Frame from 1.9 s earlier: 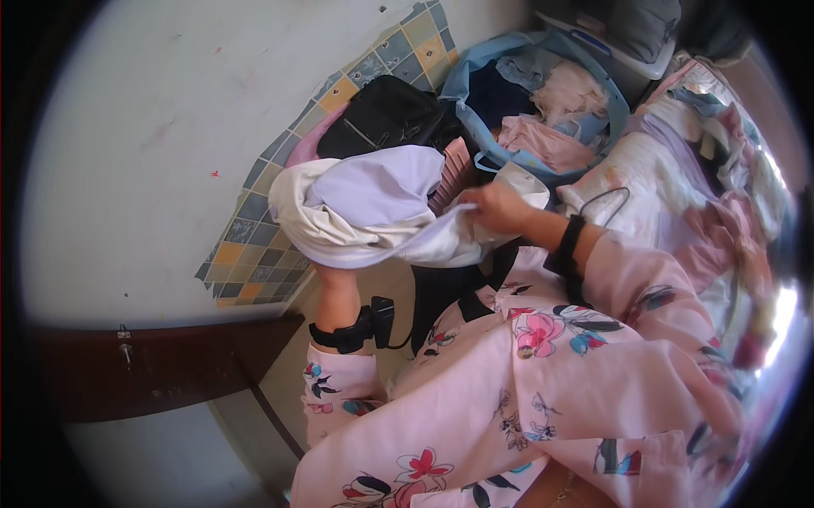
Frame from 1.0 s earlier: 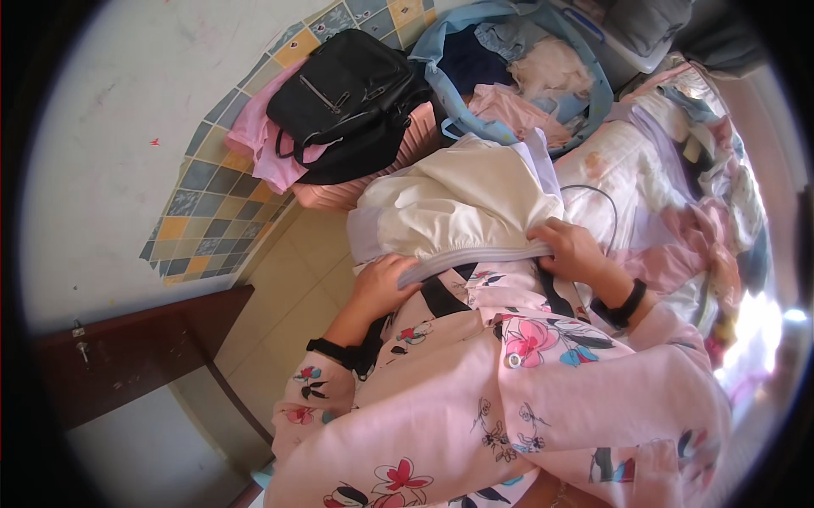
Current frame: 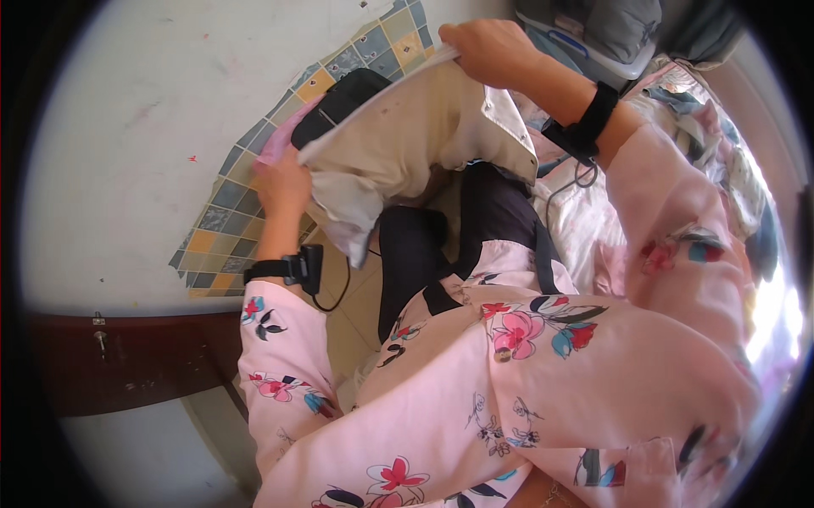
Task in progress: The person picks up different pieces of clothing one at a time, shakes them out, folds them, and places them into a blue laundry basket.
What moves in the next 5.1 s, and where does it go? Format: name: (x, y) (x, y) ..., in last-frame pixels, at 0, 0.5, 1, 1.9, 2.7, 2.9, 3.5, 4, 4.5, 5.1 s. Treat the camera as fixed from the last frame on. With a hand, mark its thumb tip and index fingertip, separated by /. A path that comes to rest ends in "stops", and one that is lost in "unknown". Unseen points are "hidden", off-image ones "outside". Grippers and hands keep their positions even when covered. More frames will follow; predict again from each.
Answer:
cream and lavender jacket: (413, 140) (403, 139) (404, 98) (401, 134) (498, 18) (523, 43) (499, 202) (495, 206) (466, 214) (471, 218)
left hand: (303, 163)/(297, 155) (272, 157)/(276, 156) (246, 91)/(264, 81) (170, 122)/(171, 105) (448, 72)/(437, 68) (534, 140)/(541, 128) (423, 293)/(424, 305) (421, 233)/(423, 241) (378, 274)/(380, 274) (430, 272)/(427, 250)
right hand: (466, 51)/(453, 37) (507, 30)/(505, 22) outside outside outside outside (471, 260)/(454, 251) (478, 266)/(470, 261) (471, 273)/(457, 272) (535, 244)/(524, 228)

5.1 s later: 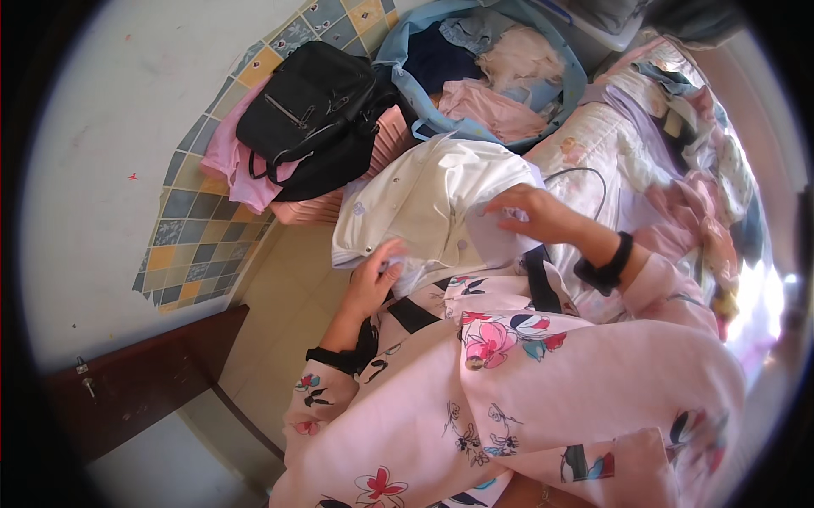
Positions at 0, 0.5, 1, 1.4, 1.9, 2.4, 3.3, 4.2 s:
cream and lavender jacket: (435, 206) (425, 220) (409, 222) (388, 219) (380, 220) (381, 226) (415, 213) (417, 217)
left hand: (398, 267)/(392, 242) (370, 288)/(368, 297) (333, 283)/(344, 279) (315, 274)/(325, 272) (329, 302)/(336, 304) (337, 322)/(342, 314) (346, 271)/(344, 274) (405, 295)/(388, 249)
right hand: (505, 229)/(493, 213) (504, 164)/(500, 148) (483, 161)/(481, 154) (443, 149)/(443, 109) (404, 131)/(403, 108) (391, 149)/(396, 142) (511, 164)/(515, 158) (511, 206)/(504, 192)

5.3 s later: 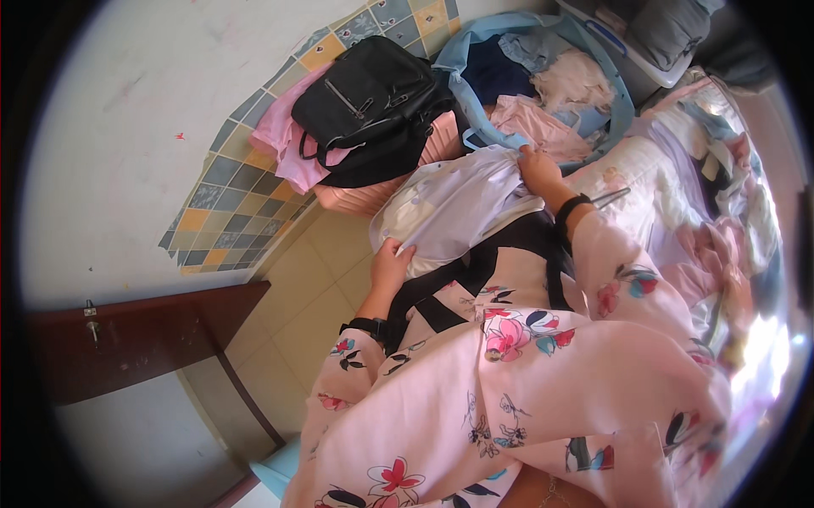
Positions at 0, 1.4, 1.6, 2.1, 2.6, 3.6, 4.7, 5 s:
cream and lavender jacket: (455, 206) (468, 229) (464, 222) (477, 216) (466, 223) (476, 222) stops
left hand: (413, 247)/(400, 242) (484, 279)/(486, 254) (445, 229)/(442, 224) (410, 189)/(410, 183) (415, 235)/(426, 217) (391, 250)/(402, 234) (440, 199)/(437, 195) (439, 210)/(420, 197)
right hand: (514, 161)/(522, 151) (522, 217)/(505, 203) (498, 255)/(481, 241) (496, 257)/(481, 243) (496, 257)/(483, 242) (531, 181)/(528, 178) (488, 228)/(473, 211) (488, 224)/(472, 206)

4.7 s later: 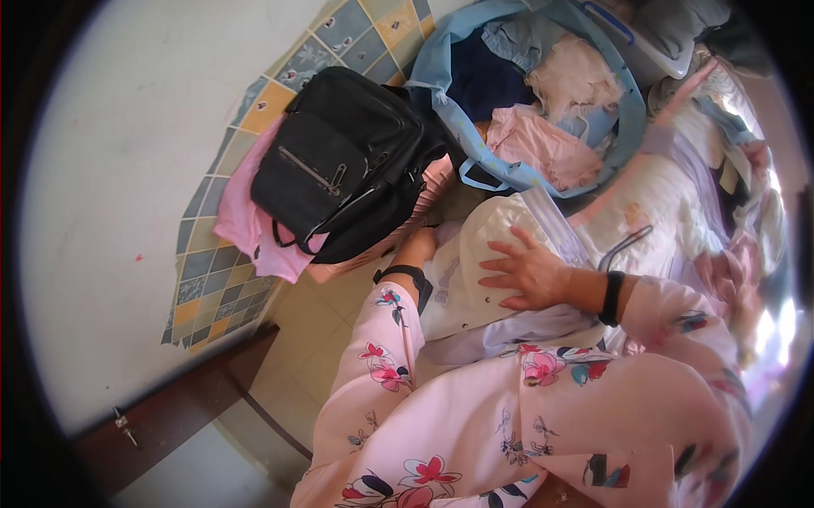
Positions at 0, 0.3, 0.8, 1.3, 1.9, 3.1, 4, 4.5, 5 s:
cream and lavender jacket: (490, 279) (487, 277) (478, 279) (503, 292) (497, 283) (461, 290) (476, 305) (477, 332) (465, 309)
left hand: (443, 240)/(439, 231) (442, 247)/(418, 230) (423, 228)/(419, 218) (467, 292)/(475, 282) (403, 275)/(396, 260) (389, 331)/(399, 322) (446, 321)/(452, 290) (447, 301)/(459, 286) (436, 325)/(437, 308)
right hand: (507, 303)/(488, 283) (507, 299)/(487, 280) (504, 292)/(489, 277) (471, 215)/(466, 192) (554, 243)/(534, 248) (497, 298)/(474, 283) (520, 319)/(514, 294) (562, 370)/(546, 363) (442, 264)/(419, 246)

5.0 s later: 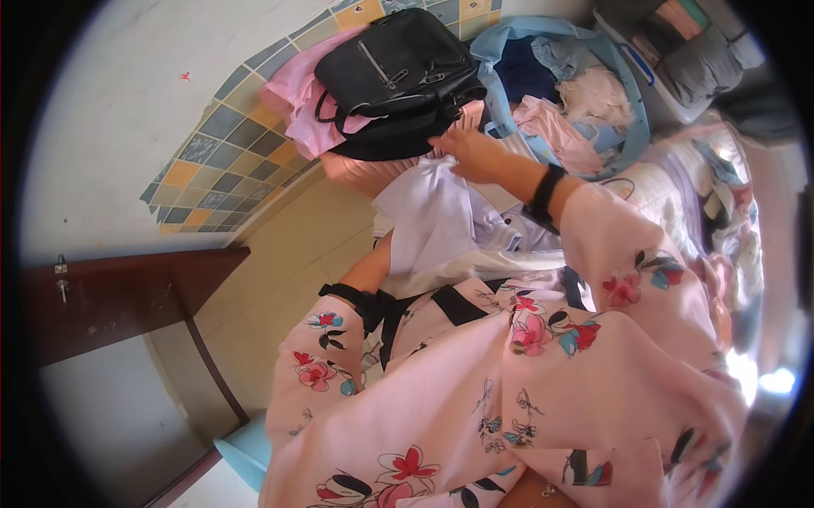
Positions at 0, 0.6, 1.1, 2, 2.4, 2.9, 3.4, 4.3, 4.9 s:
cream and lavender jacket: (458, 229) (459, 225) (457, 217) (441, 217) (518, 202) (517, 209) (506, 214) (577, 152) (596, 57)
left hand: (425, 245)/(427, 234) (396, 233)/(397, 218) (368, 264)/(375, 271) (374, 203)/(382, 195) (509, 185)/(512, 191) (496, 291)/(508, 261) (503, 301)/(512, 273) (473, 214)/(474, 182) (441, 207)/(447, 189)
right hand: (449, 172)/(434, 150) (491, 267)/(480, 254) (455, 270)/(436, 234) (459, 265)/(443, 226) (529, 275)/(527, 270) (543, 253)/(529, 241) (495, 201)/(507, 193) (572, 150)/(560, 154) (586, 59)/(584, 64)

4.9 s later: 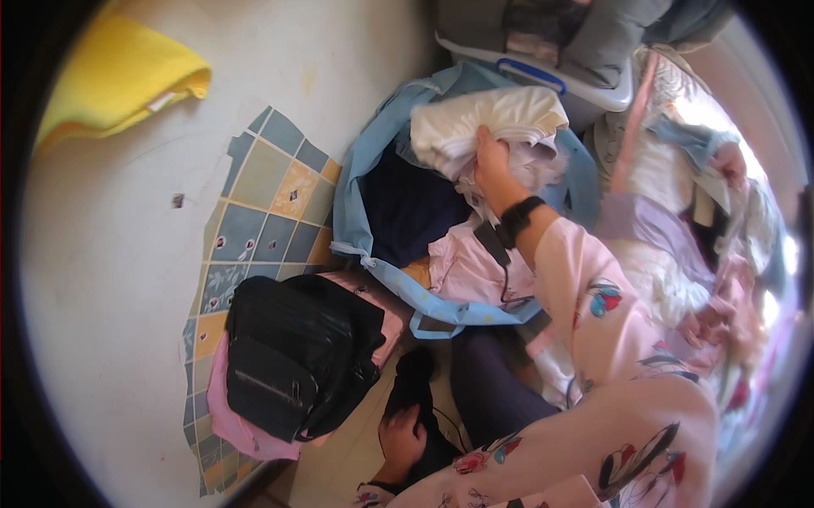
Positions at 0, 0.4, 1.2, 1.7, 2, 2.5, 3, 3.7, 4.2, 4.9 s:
cream and lavender jacket: (487, 131) (456, 132) (452, 125) (453, 127) (465, 122) stops
peach-pink garment: (741, 325) (741, 325) (741, 325) (741, 325) (741, 325) (741, 325) (741, 325) (743, 326) (740, 382) (470, 503)
left hand: (421, 426)/(416, 406) (415, 424)/(415, 404) (413, 459)/(414, 435) (412, 461)/(413, 440) (409, 440)/(410, 418) (414, 421)/(416, 406) (414, 416)/(412, 404) (405, 407)/(407, 395) (425, 430)/(423, 416) (408, 503)/(410, 482)
right hand: (475, 130)/(476, 130) (452, 164)/(449, 163) (452, 80)/(463, 74) (446, 119)/(443, 99) (491, 130)/(495, 112) (419, 205)/(420, 186) (491, 441)/(469, 429) (723, 323)/(740, 316) (700, 395)/(719, 381) (514, 494)/(504, 495)

